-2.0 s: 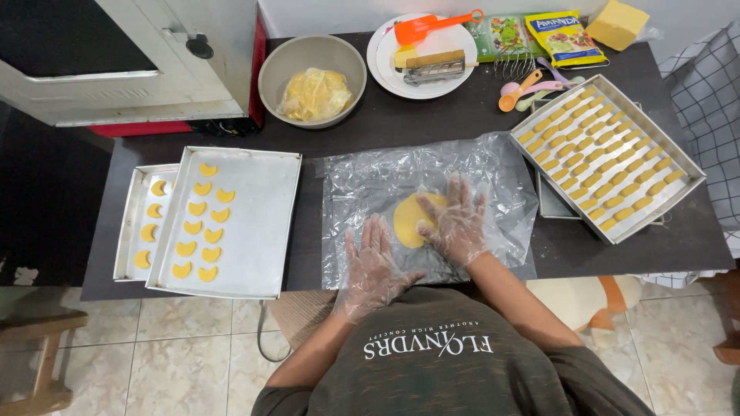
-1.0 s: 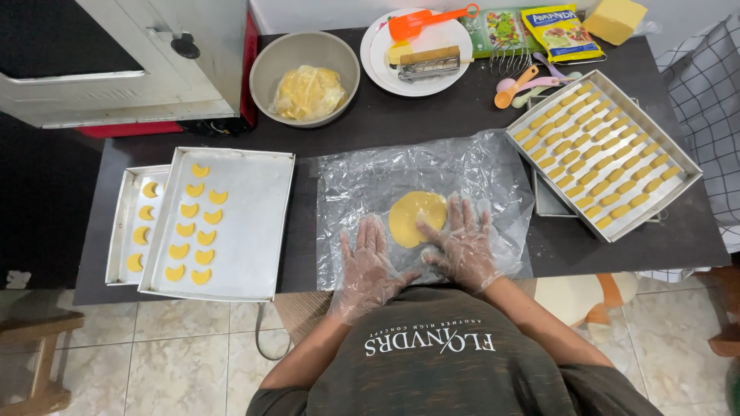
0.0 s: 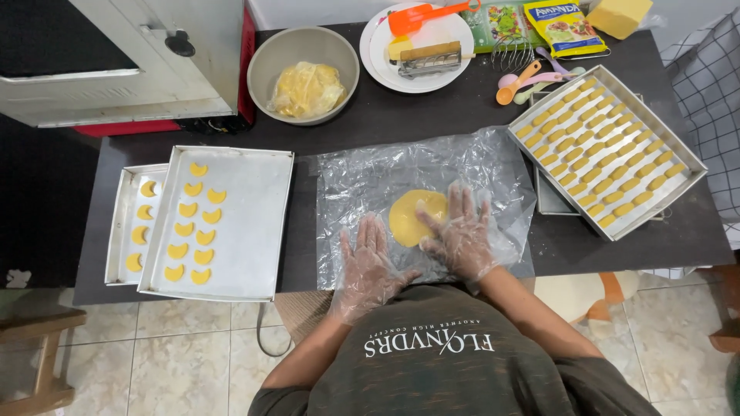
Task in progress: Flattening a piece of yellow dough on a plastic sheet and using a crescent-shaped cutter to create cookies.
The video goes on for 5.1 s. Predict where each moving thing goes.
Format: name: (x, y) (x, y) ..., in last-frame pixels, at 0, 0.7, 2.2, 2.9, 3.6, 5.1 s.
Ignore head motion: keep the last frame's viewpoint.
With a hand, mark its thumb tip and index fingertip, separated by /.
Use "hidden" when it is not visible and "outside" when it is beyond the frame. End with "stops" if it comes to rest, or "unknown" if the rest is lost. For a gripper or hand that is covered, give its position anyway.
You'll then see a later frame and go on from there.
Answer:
clear plastic sheet: (422, 184) (422, 184) (422, 184) (422, 184) (420, 185) (417, 164)
left hand: (427, 271)/(380, 222) (417, 264)/(381, 222) (426, 269)/(380, 223) (421, 266)/(383, 223) (342, 251)/(355, 254) (346, 142)/(344, 151)
right hand: (418, 243)/(417, 211) (399, 267)/(396, 229) (410, 274)/(405, 240) (401, 271)/(395, 239) (497, 259)/(494, 252) (510, 164)/(487, 138)

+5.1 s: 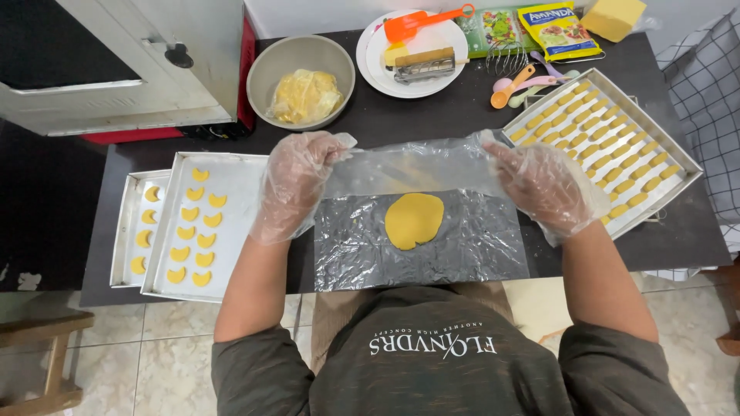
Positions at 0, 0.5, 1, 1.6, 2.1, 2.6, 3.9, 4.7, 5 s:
clear plastic sheet: (414, 168) (421, 97) (411, 99) (410, 99) (417, 101) (409, 112) stops
metal cookie cutter with wooden handle: (424, 66) (424, 66) (424, 66) (417, 56) outside (422, 201) (412, 203) stops
left hand: (343, 147)/(341, 155) (346, 84)/(355, 72) (355, 88)/(376, 84) (353, 87)/(372, 88) (352, 81)/(372, 73) (359, 153)/(373, 138) (393, 209)/(390, 203) stops
right hand: (506, 166)/(482, 141) (470, 45)/(482, 58) (456, 42)/(444, 21) (439, 51)/(420, 46) outside (436, 198)/(428, 180) (434, 197)/(419, 181) stops

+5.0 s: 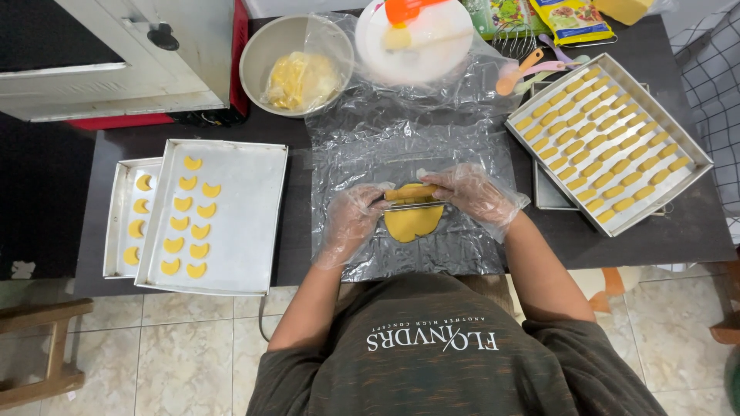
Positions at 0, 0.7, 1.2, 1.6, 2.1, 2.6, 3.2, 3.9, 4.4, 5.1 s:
metal cookie cutter with wooden handle: (413, 198) (412, 199) (411, 200) (413, 202) (412, 202) (413, 201) (413, 200) (407, 198) (400, 199) (398, 200)
left hand: (393, 204)/(388, 194) (392, 205)/(389, 194) (393, 208)/(388, 192) (401, 198)/(396, 193) (409, 199)/(407, 199) (352, 185)/(383, 190) (409, 196)/(405, 199) (385, 189)/(375, 195) (381, 185)/(373, 187) (383, 194)/(380, 200)
right hand: (433, 191)/(418, 176) (430, 194)/(417, 177) (432, 194)/(419, 183) (431, 195)/(424, 184) (430, 197)/(426, 190) (443, 171)/(441, 178) (429, 199)/(432, 194) (414, 197)/(410, 195) (393, 196)/(391, 194) (396, 193)/(398, 188)

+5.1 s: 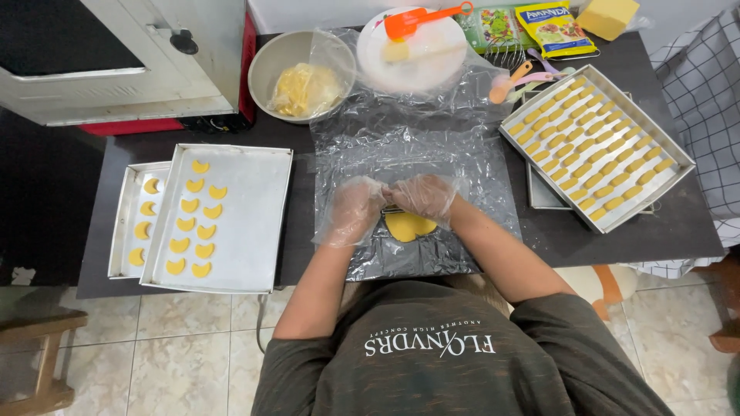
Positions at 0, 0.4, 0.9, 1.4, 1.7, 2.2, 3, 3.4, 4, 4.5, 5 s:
left hand: (383, 197)/(379, 204) (376, 194)/(377, 206) (387, 186)/(386, 185) (371, 184)/(372, 175) (371, 185)/(372, 175) (367, 184)/(370, 173) (367, 183)/(369, 175) (363, 176)/(364, 175) stops
right hand: (395, 199)/(397, 194) (399, 196)/(402, 196) (403, 200)/(404, 200) (399, 203)/(402, 197) (404, 197)/(404, 192) (402, 197)/(405, 195) (405, 198)/(409, 197) stops

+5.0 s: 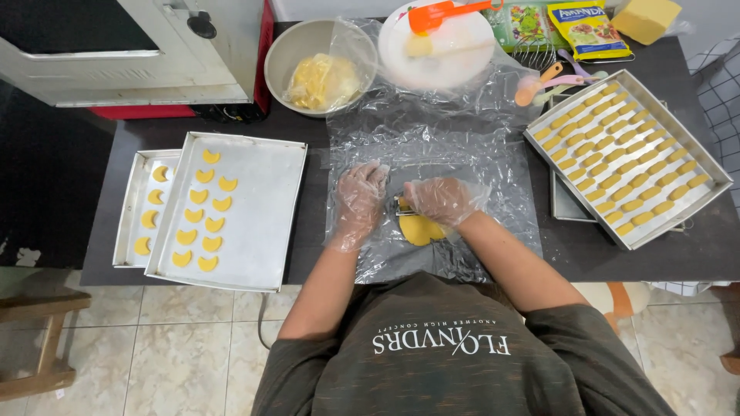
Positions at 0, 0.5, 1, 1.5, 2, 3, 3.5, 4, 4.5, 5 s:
metal cookie cutter with wooden handle: (408, 205) (408, 204) (417, 199) (427, 197) (439, 193) (488, 166) (457, 158) (414, 156) (410, 152) (419, 159)
left hand: (381, 175)/(381, 172) (380, 174)/(380, 171) (382, 170)/(381, 172) (381, 176)/(381, 174) (381, 176)/(382, 174) (391, 173)/(389, 170) (436, 190)/(430, 160) (431, 195)/(401, 173) (429, 178)/(403, 164) (432, 185)/(405, 171)
right hand: (423, 202)/(429, 201) (423, 202)/(430, 202) (434, 197)/(442, 197) (435, 200)/(442, 192) (440, 188)/(446, 179) (502, 138)/(491, 150) (461, 143)/(449, 135) (410, 155)/(398, 142) (435, 152)/(443, 129) (418, 171)/(419, 166)

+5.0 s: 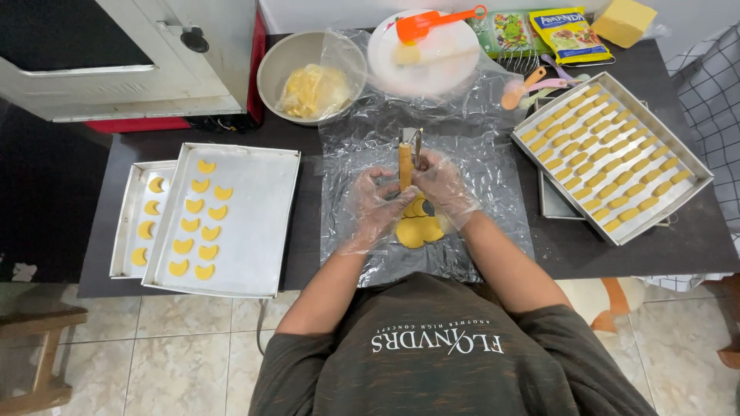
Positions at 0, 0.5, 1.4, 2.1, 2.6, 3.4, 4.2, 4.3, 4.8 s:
right hand: (408, 174)/(409, 169) (408, 172)/(408, 155) (392, 172)/(397, 154) (396, 169)/(405, 143) (395, 165)/(397, 151) (414, 156)/(413, 149) (428, 157)/(421, 146) (429, 156)/(421, 147) (436, 140)/(438, 128)

